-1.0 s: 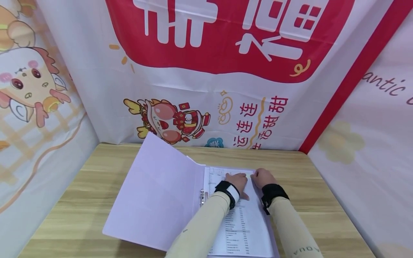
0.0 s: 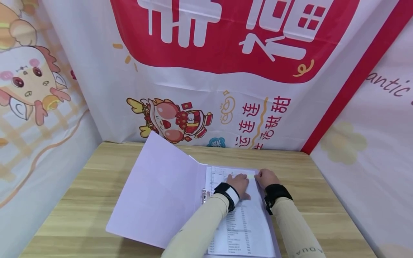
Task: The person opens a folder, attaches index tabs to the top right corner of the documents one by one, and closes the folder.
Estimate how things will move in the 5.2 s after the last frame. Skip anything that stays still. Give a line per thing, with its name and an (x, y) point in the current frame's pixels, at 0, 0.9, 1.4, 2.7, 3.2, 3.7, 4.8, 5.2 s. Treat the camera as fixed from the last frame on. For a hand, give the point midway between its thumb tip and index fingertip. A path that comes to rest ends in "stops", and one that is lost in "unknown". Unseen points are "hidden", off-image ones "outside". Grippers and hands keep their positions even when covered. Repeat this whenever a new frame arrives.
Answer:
printed white sheet: (242, 215) (242, 215) (242, 215) (242, 215) (242, 215) (238, 211) (241, 209) (236, 205)
left hand: (246, 190) (247, 190) (246, 220) (243, 232) (243, 230) (244, 232) (240, 234) (228, 226)
right hand: (255, 178) (263, 179) (272, 199) (266, 226) (264, 215) (259, 211) (255, 198) (249, 193)

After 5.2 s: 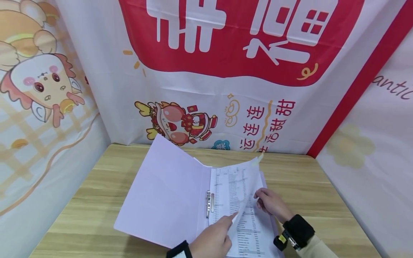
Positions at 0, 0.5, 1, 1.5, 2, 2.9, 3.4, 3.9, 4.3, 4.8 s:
printed white sheet: (236, 199) (225, 191) (203, 199) (192, 204) (191, 206) (190, 207) (189, 207) (189, 207) (190, 206) (192, 202)
left hand: (232, 227) (216, 220) (195, 211) (175, 212) (170, 225) (163, 233) (166, 231) (167, 229) (171, 225) (186, 221)
right hand: (253, 195) (229, 188) (209, 193) (200, 201) (199, 205) (199, 206) (199, 206) (199, 204) (207, 199) (230, 206)

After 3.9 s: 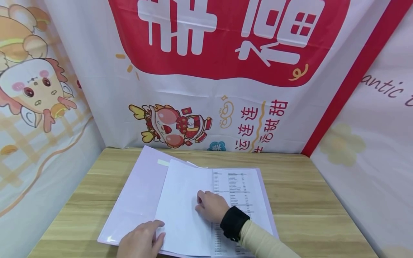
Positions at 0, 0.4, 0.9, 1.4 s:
left hand: (162, 231) (167, 226) (182, 223) (214, 221)
right hand: (195, 205) (203, 200) (225, 206) (242, 227)

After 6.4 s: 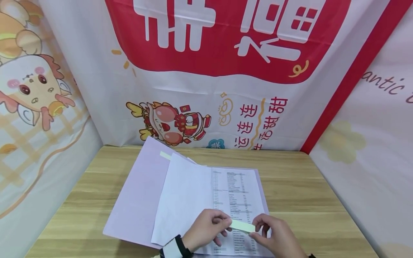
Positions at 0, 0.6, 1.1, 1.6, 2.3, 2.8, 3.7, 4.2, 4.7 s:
pad of pale yellow index tabs: (242, 226) (239, 225) (238, 226) (238, 226) (239, 225) (237, 226) (239, 230) (236, 230) (234, 229)
right hand: (247, 231) (244, 227) (245, 224) (244, 226) (242, 228) (242, 223) (238, 220) (242, 221) (247, 226)

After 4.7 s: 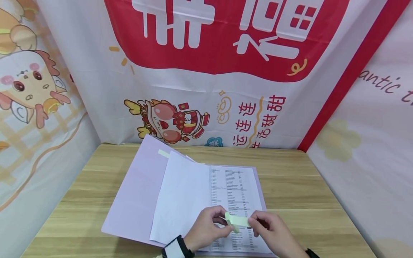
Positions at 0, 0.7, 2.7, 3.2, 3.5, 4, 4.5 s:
pale yellow index tab: (239, 221) (240, 219) (253, 219) (253, 218) (254, 216) (262, 195) (262, 175)
right hand: (245, 223) (247, 221) (260, 221) (260, 220) (261, 217) (268, 198) (267, 177)

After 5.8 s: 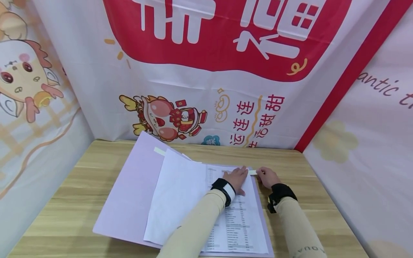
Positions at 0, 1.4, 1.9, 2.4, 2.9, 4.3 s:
right hand: (254, 173) (255, 175) (247, 175) (250, 175) (246, 173) (249, 175)

